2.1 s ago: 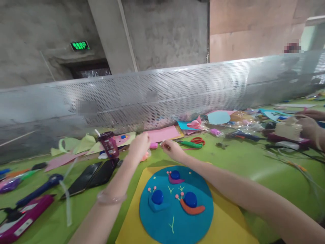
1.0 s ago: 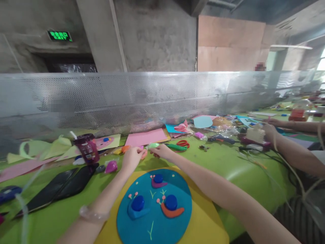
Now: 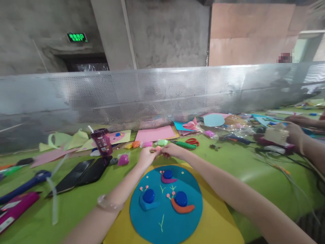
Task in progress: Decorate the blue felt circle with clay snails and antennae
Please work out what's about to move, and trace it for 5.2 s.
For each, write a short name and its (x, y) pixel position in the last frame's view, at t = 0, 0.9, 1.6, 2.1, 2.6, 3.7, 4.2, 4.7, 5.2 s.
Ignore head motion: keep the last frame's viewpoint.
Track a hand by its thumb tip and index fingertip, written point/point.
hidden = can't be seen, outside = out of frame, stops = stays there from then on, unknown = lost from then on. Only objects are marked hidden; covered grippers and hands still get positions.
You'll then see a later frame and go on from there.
salmon-pink clay in clear bag: (153, 151) (159, 151) (153, 148) (154, 147) (154, 151) (156, 151) (158, 153) (185, 138) (185, 138)
left hand: (161, 150)/(159, 152) (164, 156)/(164, 144) (160, 149)/(157, 145) (159, 148)/(157, 144) (155, 150)/(154, 147) (157, 144)/(155, 145) (158, 146)/(158, 147) (154, 143)/(154, 142) (158, 146)/(157, 143)
right hand: (162, 151)/(161, 156) (164, 149)/(164, 154) (159, 146)/(157, 142) (157, 145)/(156, 145) (154, 141)/(148, 146) (161, 143)/(161, 145) (161, 147)/(160, 148) unknown

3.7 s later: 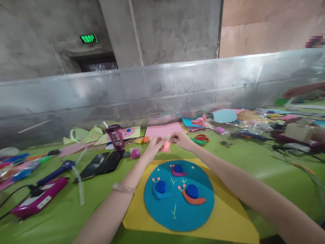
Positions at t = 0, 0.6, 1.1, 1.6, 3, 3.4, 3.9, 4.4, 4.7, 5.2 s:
salmon-pink clay in clear bag: (167, 146) (168, 148) (197, 133) stops
green clay in clear bag: hidden hidden (190, 127) hidden (164, 142) (165, 142) (168, 141) (165, 143) (165, 144) (168, 142)
left hand: (167, 140)/(164, 141) (167, 141)/(168, 143) (163, 139)/(163, 138) (167, 142)/(166, 139) (167, 145)/(164, 146) (168, 147)/(165, 148) (170, 145)/(167, 147) (169, 148)/(167, 138) (168, 146)/(167, 139) (165, 147)/(168, 140)

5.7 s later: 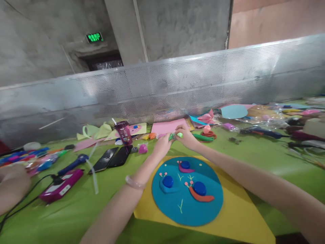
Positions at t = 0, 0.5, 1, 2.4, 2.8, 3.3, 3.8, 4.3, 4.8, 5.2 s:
small piece of green clay: hidden hidden hidden (183, 135) (185, 138) hidden hidden hidden hidden (194, 148)
left hand: (173, 140)/(173, 137) (174, 144)/(173, 135) (176, 142)/(175, 136) (173, 138)/(170, 132) (175, 140)/(173, 133) (173, 142)/(173, 134) (173, 139)/(172, 133) (172, 134)/(172, 135) (169, 133)/(170, 134) (169, 132)/(170, 132)
right hand: (175, 136)/(173, 136) (173, 139)/(172, 137) (178, 132)/(176, 133) (180, 137)/(184, 142) (181, 141)/(177, 139) (179, 142)/(171, 141) (173, 136)/(173, 130) (176, 135)/(177, 137) (176, 135)/(176, 138) (180, 130)/(179, 132)

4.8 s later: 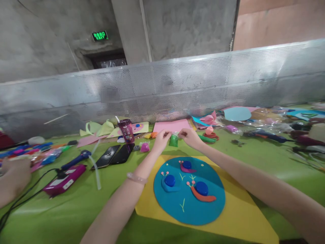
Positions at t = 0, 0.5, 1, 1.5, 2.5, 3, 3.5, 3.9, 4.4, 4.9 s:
green clay in clear bag: (174, 140) (178, 138) (221, 128) (262, 118) stops
small piece of green clay: hidden (196, 148) (196, 148) (196, 148) (194, 139) (178, 137) (176, 137) stops
left hand: (172, 133)/(172, 133) (172, 132)/(173, 131) (171, 135)/(172, 137) (174, 140)/(175, 141) (178, 145)/(178, 145) (178, 135)/(180, 140) (178, 135)/(178, 138) (176, 134)/(177, 137) (176, 133)/(177, 136) (176, 135)/(174, 136)
right hand: (179, 135)/(178, 138) (183, 130)/(182, 132) unknown

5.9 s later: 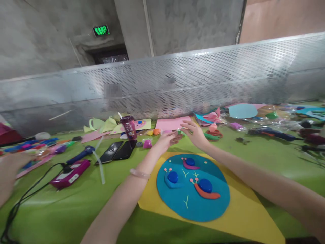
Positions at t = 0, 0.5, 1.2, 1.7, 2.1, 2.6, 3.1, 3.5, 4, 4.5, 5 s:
right hand: (182, 129)/(179, 125) (181, 133)/(178, 133) (183, 129)/(183, 126) (181, 134)/(176, 133) (178, 138)/(174, 134) (179, 134)/(178, 135) (182, 131)/(181, 133) (181, 134)/(180, 134) (181, 134)/(181, 134) (180, 135)/(179, 136) (180, 135)/(180, 136)

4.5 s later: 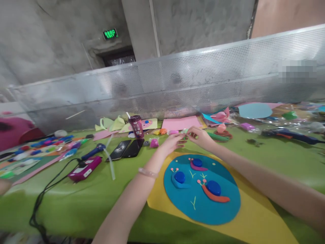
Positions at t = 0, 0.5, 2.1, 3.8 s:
left hand: (186, 135)/(186, 135) (186, 136)/(186, 136) (189, 144)/(187, 146) (189, 144)/(187, 146)
right hand: (188, 135)/(187, 136) (188, 136)/(188, 137) (201, 141)/(199, 145) (210, 146)/(201, 144)

